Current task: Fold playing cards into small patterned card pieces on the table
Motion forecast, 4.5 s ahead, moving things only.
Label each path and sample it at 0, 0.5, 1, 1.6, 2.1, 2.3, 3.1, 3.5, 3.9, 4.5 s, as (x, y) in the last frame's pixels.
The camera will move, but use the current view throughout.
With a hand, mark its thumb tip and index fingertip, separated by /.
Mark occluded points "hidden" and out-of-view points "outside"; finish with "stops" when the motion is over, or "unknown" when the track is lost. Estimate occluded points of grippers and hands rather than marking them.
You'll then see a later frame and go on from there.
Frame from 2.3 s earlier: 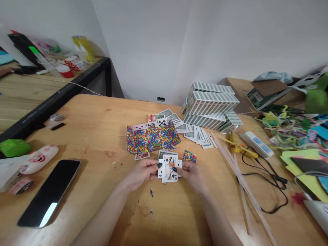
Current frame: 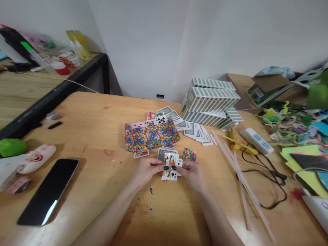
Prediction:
queen and four of spades playing cards held together: (171, 167) (169, 168) (170, 172) (169, 170) (174, 162) (173, 163) (169, 165) (168, 177) stops
left hand: (169, 168)/(167, 167) (168, 166)/(165, 168) (165, 170)/(165, 168) (166, 162)/(162, 168) (167, 163)/(169, 167) (167, 165)/(170, 165) (161, 160)/(160, 166) (167, 170)/(165, 176) (163, 164)/(161, 168) (164, 165)/(164, 172)
right hand: (174, 167)/(175, 169) (174, 167)/(175, 169) (175, 173)/(174, 173) (173, 170)/(174, 172) (179, 164)/(180, 167) (178, 164)/(179, 167) (169, 166)/(170, 167) (172, 165)/(169, 163) (172, 165)/(170, 168) (170, 172)/(169, 175)

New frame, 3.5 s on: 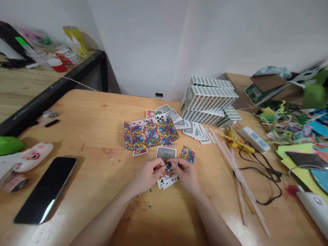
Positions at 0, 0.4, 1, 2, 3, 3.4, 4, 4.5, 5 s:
left hand: (165, 167)/(164, 174) (162, 162)/(160, 166) (163, 163)/(162, 170) (162, 161)/(161, 165) (161, 169)/(167, 164) (159, 169)/(167, 164) (161, 161)/(162, 166) (161, 160)/(160, 168) (160, 159)/(158, 168)
right hand: (171, 163)/(168, 161) (170, 163)/(169, 166) (169, 169)/(167, 173) (171, 164)/(168, 165) (175, 167)/(170, 167) (175, 165)/(170, 166) (169, 170)/(165, 170) (171, 174)/(163, 173) (170, 175)/(162, 173)

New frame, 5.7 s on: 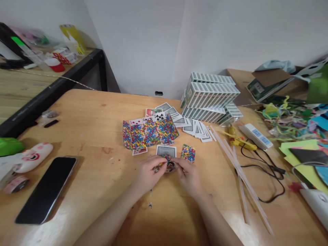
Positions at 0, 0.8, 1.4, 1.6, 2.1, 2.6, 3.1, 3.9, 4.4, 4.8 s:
left hand: (165, 164)/(169, 162) (161, 170)/(170, 164) (164, 164)/(168, 162) (164, 165)/(167, 166) (163, 165)/(166, 166) (160, 162)/(164, 161) (164, 167)/(168, 164) (159, 167)/(167, 161) (160, 160)/(164, 155) (164, 164)/(168, 158)
right hand: (175, 165)/(168, 163) (174, 165)/(170, 164) (178, 163)/(174, 163) (174, 166)/(171, 165) (175, 169)/(168, 164) (176, 165)/(170, 160) (174, 165)/(169, 163) (177, 165)/(171, 161) (174, 160)/(173, 159) (177, 159)/(177, 162)

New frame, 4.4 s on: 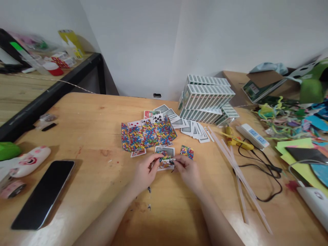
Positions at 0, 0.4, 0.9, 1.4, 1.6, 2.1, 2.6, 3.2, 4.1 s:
queen and four of spades playing cards held together: (167, 165) (167, 169) (166, 171) (166, 171) (166, 172) (165, 175) (166, 161) stops
left hand: (158, 161)/(163, 157) (163, 165)/(167, 159) (163, 166)/(168, 162) (163, 165)/(167, 161) (163, 166)/(167, 161) (163, 165)/(165, 157) (162, 162)/(161, 164) (161, 160)/(164, 160) (161, 161)/(166, 158)
right hand: (173, 161)/(171, 160) (175, 160)/(176, 163) (173, 160)/(174, 165) (174, 160)/(174, 165) (174, 160)/(174, 165) (169, 164)/(168, 166) (175, 159)/(174, 160) (174, 160)/(173, 163) (175, 162)/(173, 165)

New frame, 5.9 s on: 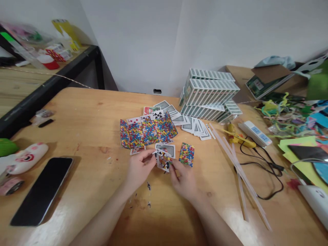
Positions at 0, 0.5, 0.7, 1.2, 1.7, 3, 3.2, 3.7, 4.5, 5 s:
queen and four of spades playing cards held together: (163, 161) (160, 162) (161, 162) (165, 159) (163, 160) (167, 158) (166, 159) (171, 156) (167, 162) (165, 163)
left hand: (156, 157)/(158, 152) (156, 158)/(156, 152) (155, 158)/(157, 152) (159, 159)/(162, 155) (156, 162)/(159, 159) (158, 165)/(156, 170) (157, 164)/(157, 169) (160, 164)/(164, 160) (162, 159)/(164, 157) (158, 159)/(158, 163)
right hand: (171, 167)/(167, 169) (164, 174)/(160, 161) (166, 172)/(161, 160) (173, 166)/(168, 164) (168, 169)/(167, 175) (174, 164)/(174, 170) (172, 166)/(172, 172) (174, 159)/(172, 159) (168, 162)/(167, 167) (165, 166)/(163, 170)

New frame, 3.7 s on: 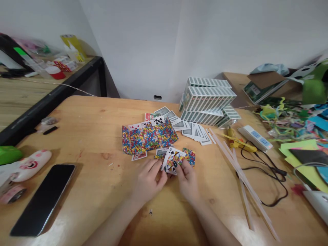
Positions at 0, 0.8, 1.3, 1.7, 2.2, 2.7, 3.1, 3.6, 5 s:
queen and four of spades playing cards held together: (173, 161) (168, 167) (167, 168) (166, 170) (166, 171) (165, 177) (167, 185) (168, 177) (168, 182)
left hand: (162, 169)/(165, 166) (164, 164)/(166, 162) (160, 164)/(160, 169) (159, 163)/(160, 168) (160, 165)/(157, 175) (163, 168)/(156, 179) (168, 172)/(159, 184) (165, 168)/(164, 173) (167, 172)/(165, 178)
right hand: (176, 165)/(173, 164) (170, 168)/(169, 173) (166, 171)/(165, 176) (165, 175)/(162, 180) (166, 174)/(166, 187) (170, 170)/(171, 180) (171, 170)/(169, 176) (177, 165)/(174, 169) (174, 178)/(171, 180)

